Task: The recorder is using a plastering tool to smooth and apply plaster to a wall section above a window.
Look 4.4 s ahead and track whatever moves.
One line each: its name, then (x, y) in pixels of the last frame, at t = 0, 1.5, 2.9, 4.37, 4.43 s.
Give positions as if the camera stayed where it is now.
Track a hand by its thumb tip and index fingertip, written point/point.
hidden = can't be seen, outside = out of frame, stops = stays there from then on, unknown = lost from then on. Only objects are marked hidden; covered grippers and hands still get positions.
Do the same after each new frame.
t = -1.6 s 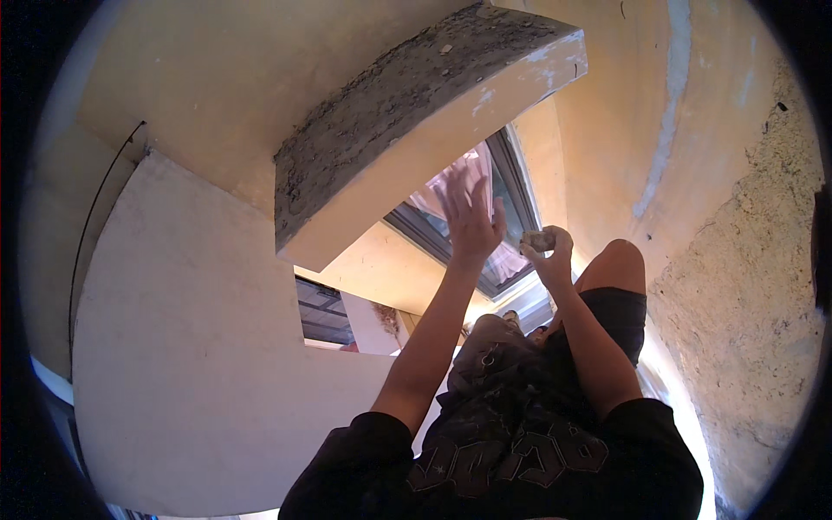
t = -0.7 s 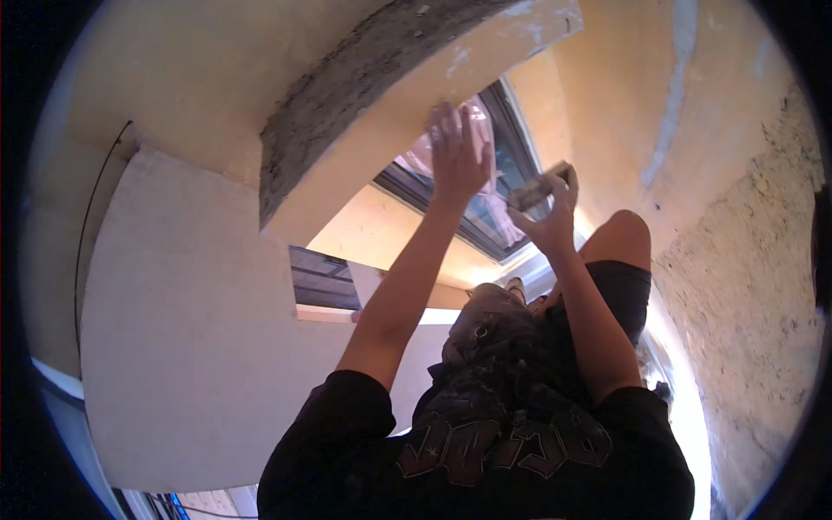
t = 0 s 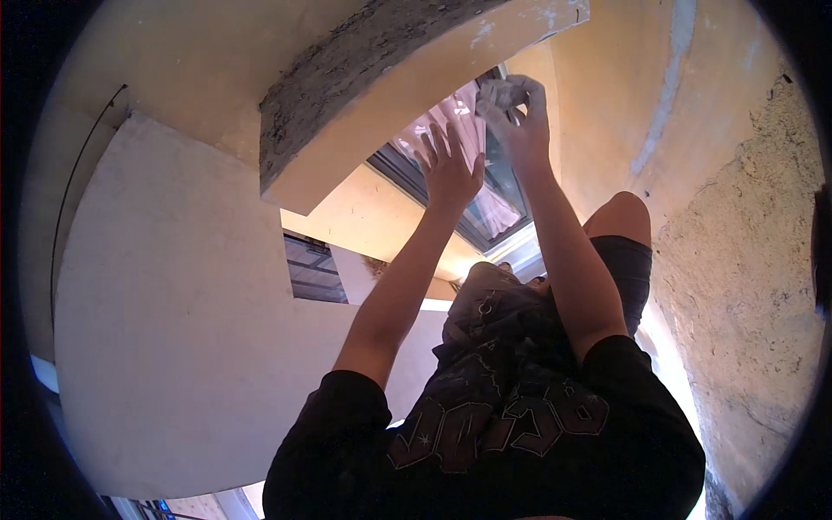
gray rectangular sanding block: (502, 94) (443, 80) (460, 52) (456, 66) (447, 74)
left hand: (479, 155)/(448, 125) (369, 49)/(350, 52) (356, 44)/(347, 51) stops
right hand: (478, 107)/(511, 80) (412, 113)/(436, 72) (431, 67)/(465, 33) (423, 99)/(451, 57) (427, 97)/(454, 57)

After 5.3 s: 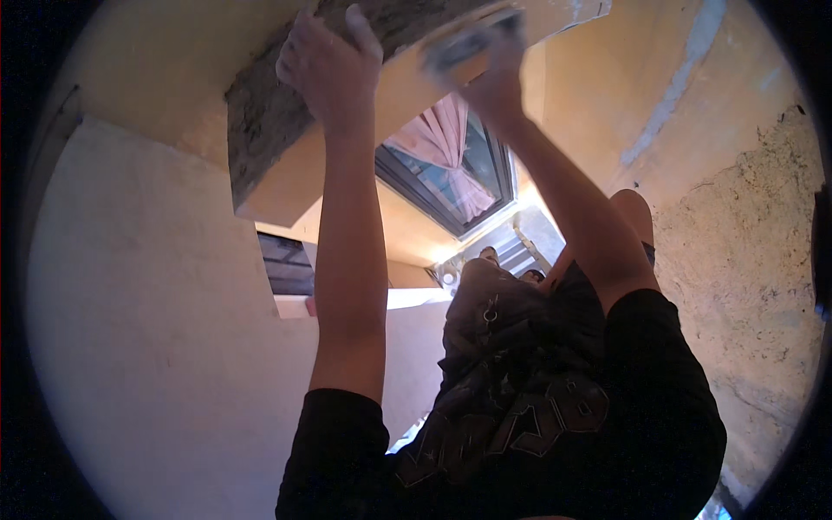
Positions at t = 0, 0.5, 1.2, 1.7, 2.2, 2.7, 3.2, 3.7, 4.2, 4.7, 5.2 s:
gray rectangular sanding block: (471, 42) (525, 57) (473, 80) (517, 60) (504, 57) (465, 69) (431, 190) (565, 165) (573, 159) (572, 162) (571, 166)
left hand: (358, 11)/(310, 11) (354, 24)/(320, 22) (341, 39)/(311, 38) (349, 24)/(317, 20) (347, 27)/(312, 23) (352, 27)/(318, 19) (334, 36)/(314, 21) (521, 74)/(526, 33) (562, 47)/(563, 6) (488, 82)/(466, 39) (444, 140)/(412, 102)
right hand: (434, 71)/(471, 24) (490, 81)/(538, 39) (440, 117)/(500, 51) (478, 80)/(539, 37) (469, 83)/(537, 37) (428, 98)/(491, 36) (420, 233)/(436, 186) (532, 189)/(574, 166) (544, 171)/(581, 159) (542, 174)/(578, 159) (542, 182)/(583, 165)

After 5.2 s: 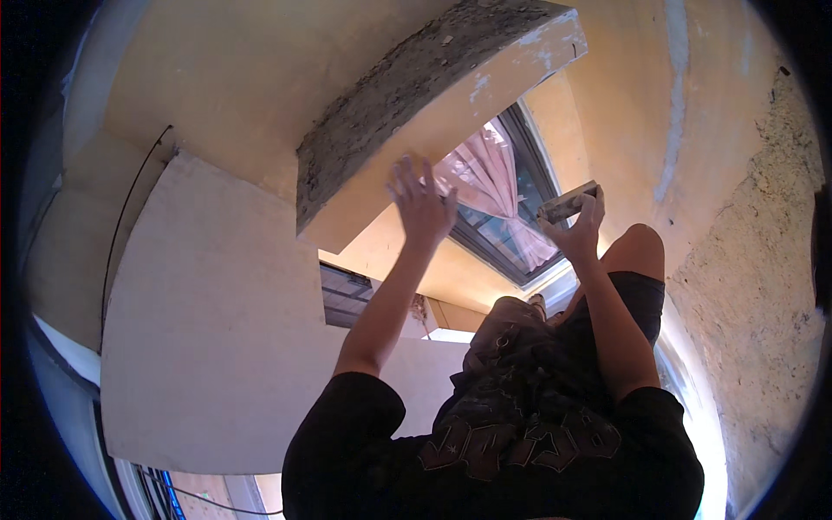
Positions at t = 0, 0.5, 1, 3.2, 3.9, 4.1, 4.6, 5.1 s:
gray rectangular sanding block: (568, 203) (451, 158) (490, 119) (501, 83) (495, 82) (423, 134) (487, 96) (484, 216)
left hand: (454, 187)/(426, 158) (365, 125)/(336, 116) (375, 129)/(339, 119) (365, 128)/(350, 109) (374, 129)/(364, 110) (364, 131)/(352, 116) (365, 141)/(362, 128) (363, 180)/(358, 153)
right hand: (543, 219)/(578, 200) (429, 182)/(466, 146) (466, 145)/(509, 101) (454, 101)/(502, 61) (450, 113)/(490, 71) (413, 155)/(443, 100) (465, 127)/(484, 73) (465, 244)/(490, 192)

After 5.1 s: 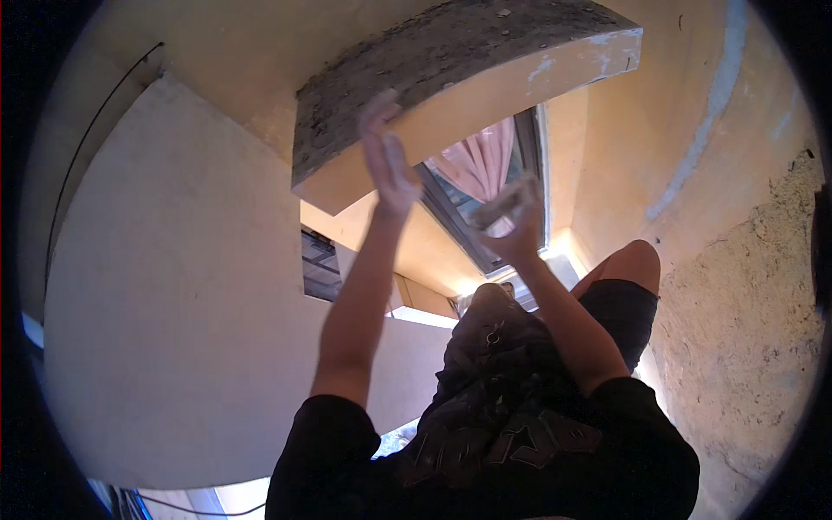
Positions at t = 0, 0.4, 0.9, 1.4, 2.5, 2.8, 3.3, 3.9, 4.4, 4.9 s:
gray rectangular sanding block: (502, 203) (571, 215) (559, 213) (563, 211) (557, 217) (556, 220) (563, 180) (544, 188) (550, 194) (581, 218)
left hand: (396, 137)/(394, 105) (512, 138)/(474, 107) (543, 145)/(511, 109) (547, 139)/(530, 98) (520, 130)/(511, 90) (491, 157)/(477, 119) (518, 198)/(513, 169) (547, 218)/(547, 167) (533, 207)/(534, 192) (565, 238)/(563, 207)
right hand: (475, 228)/(513, 179) (549, 221)/(597, 195) (540, 217)/(575, 192) (548, 212)/(581, 194) (541, 220)/(573, 202) (539, 223)/(570, 202) (574, 188)/(576, 158) (583, 192)/(542, 165) (578, 180)/(568, 165) (627, 186)/(607, 169)

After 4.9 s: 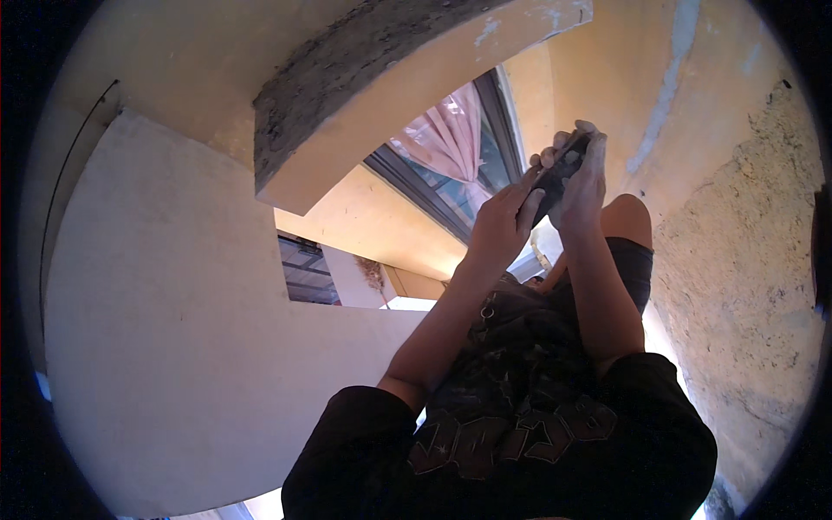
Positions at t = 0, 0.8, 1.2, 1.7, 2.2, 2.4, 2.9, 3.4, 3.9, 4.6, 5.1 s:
gray rectangular sanding block: (555, 175) (548, 180) (501, 153) (499, 147) (476, 148) (491, 159) (518, 174) (523, 110) (490, 52) (419, 79) (473, 48)
left hand: (542, 198)/(535, 167) (530, 198)/(538, 193) (479, 167)/(505, 172) (483, 167)/(488, 153) (480, 154)/(463, 125) (492, 174)/(471, 131) (516, 207)/(519, 157) (405, 127)/(373, 72) (317, 63)/(283, 48) (328, 53)/(317, 39) (346, 57)/(336, 39)
right hand: (598, 135)/(575, 121) (586, 131)/(566, 124) (515, 161)/(526, 121) (510, 162)/(513, 133) (499, 168)/(506, 133) (525, 152)/(513, 137) (531, 196)/(510, 135) (497, 142)/(520, 91) (442, 76)/(494, 34) (419, 78)/(462, 28) (420, 67)/(483, 26)

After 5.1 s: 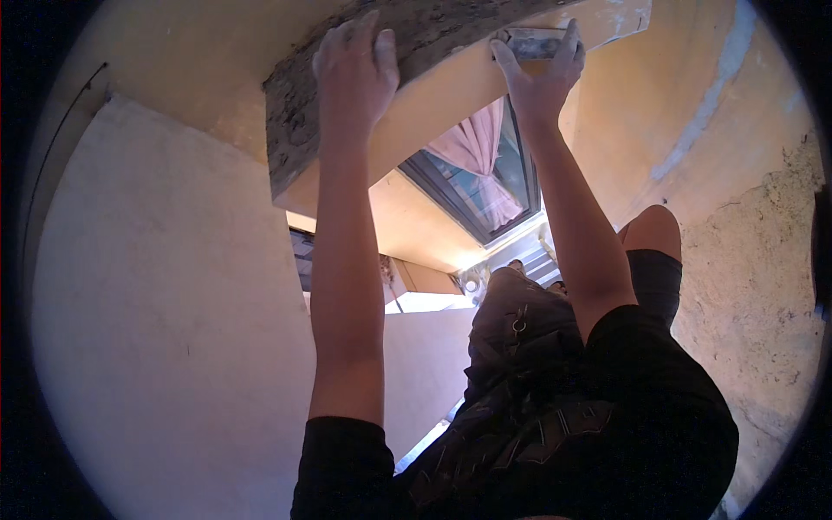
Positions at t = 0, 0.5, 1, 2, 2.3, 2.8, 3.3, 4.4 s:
gray rectangular sanding block: (536, 44) (502, 57) (431, 87) (515, 56) (540, 53) (513, 70) (503, 88) (589, 178)
left hand: (387, 36)/(374, 14) (385, 36)/(378, 16) (385, 37)/(376, 17) (381, 31)/(348, 22) stops
right hand: (472, 58)/(548, 22) (447, 80)/(518, 23) (410, 105)/(470, 38) (475, 67)/(531, 28) (501, 52)/(539, 24) (492, 71)/(554, 35) (473, 103)/(538, 62) (646, 168)/(570, 150)

